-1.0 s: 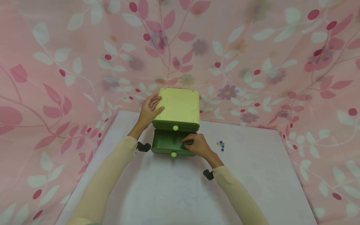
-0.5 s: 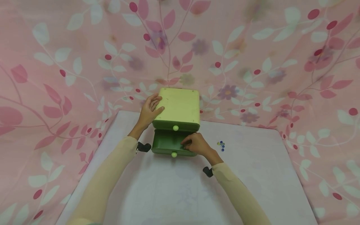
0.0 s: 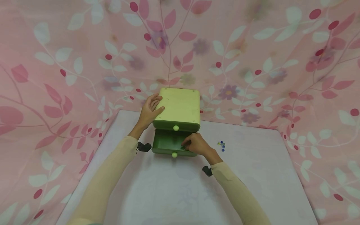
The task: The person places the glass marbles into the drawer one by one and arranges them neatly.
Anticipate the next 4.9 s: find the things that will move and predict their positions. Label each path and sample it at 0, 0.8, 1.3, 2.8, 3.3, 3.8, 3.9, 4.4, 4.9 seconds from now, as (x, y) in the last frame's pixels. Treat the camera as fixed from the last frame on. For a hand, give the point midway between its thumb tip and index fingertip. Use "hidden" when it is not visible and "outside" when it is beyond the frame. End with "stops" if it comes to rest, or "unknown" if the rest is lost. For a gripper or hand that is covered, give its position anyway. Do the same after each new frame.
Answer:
right hand: (183, 148) (184, 148) (183, 146) (219, 142) (224, 144) (224, 146) (224, 146) (224, 146) (223, 141)

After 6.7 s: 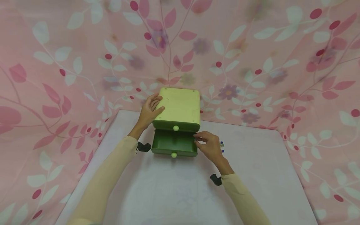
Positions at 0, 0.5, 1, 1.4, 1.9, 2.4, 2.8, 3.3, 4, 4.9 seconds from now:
light blue glass marble: (195, 140) (188, 144) (186, 147) (186, 147) (186, 147) (186, 148) (186, 148) stops
right hand: (193, 139) (186, 143) (185, 146) (184, 147) (185, 147) (184, 147) (185, 147) (191, 141) (210, 139) (224, 146)

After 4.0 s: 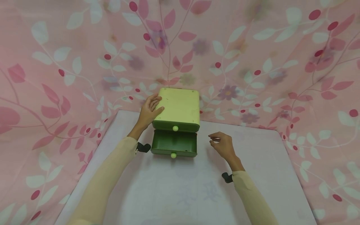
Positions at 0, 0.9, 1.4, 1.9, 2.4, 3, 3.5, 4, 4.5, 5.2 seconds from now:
green glass marble: (222, 145) (222, 145) (222, 145) (222, 145) (222, 144) (220, 140) (214, 135) (202, 135) (191, 138) (183, 143)
right hand: (209, 140) (223, 146) (223, 145) (222, 146) (222, 146) (220, 140) (213, 135) (201, 136) (190, 139) (182, 143)

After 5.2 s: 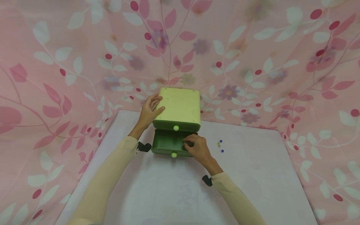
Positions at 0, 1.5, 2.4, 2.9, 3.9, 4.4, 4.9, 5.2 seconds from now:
right hand: (182, 143) (183, 146) (192, 140) (205, 139) (223, 148) (222, 150) stops

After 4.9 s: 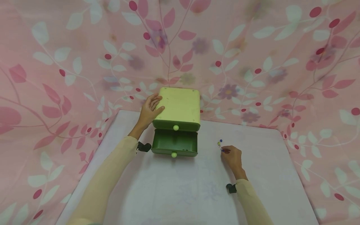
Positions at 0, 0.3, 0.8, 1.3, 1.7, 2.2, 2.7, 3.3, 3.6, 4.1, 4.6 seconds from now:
dark blue glass marble: (222, 151) (222, 151) (222, 150) (220, 145) (214, 142) (206, 137) (195, 138) (187, 143) stops
right hand: (222, 152) (222, 152) (222, 151) (219, 146) (213, 141) (205, 137) (195, 138) (186, 143) stops

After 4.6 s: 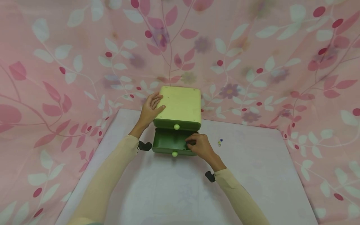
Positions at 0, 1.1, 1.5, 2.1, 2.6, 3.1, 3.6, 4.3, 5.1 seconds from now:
clear yellowish glass marble: (220, 145) (220, 145) (220, 145) hidden hidden hidden (220, 144) (219, 143) (209, 134)
right hand: (185, 144) (185, 144) (185, 144) (197, 138) (211, 138) (217, 143) (219, 145) (218, 144) (208, 134)

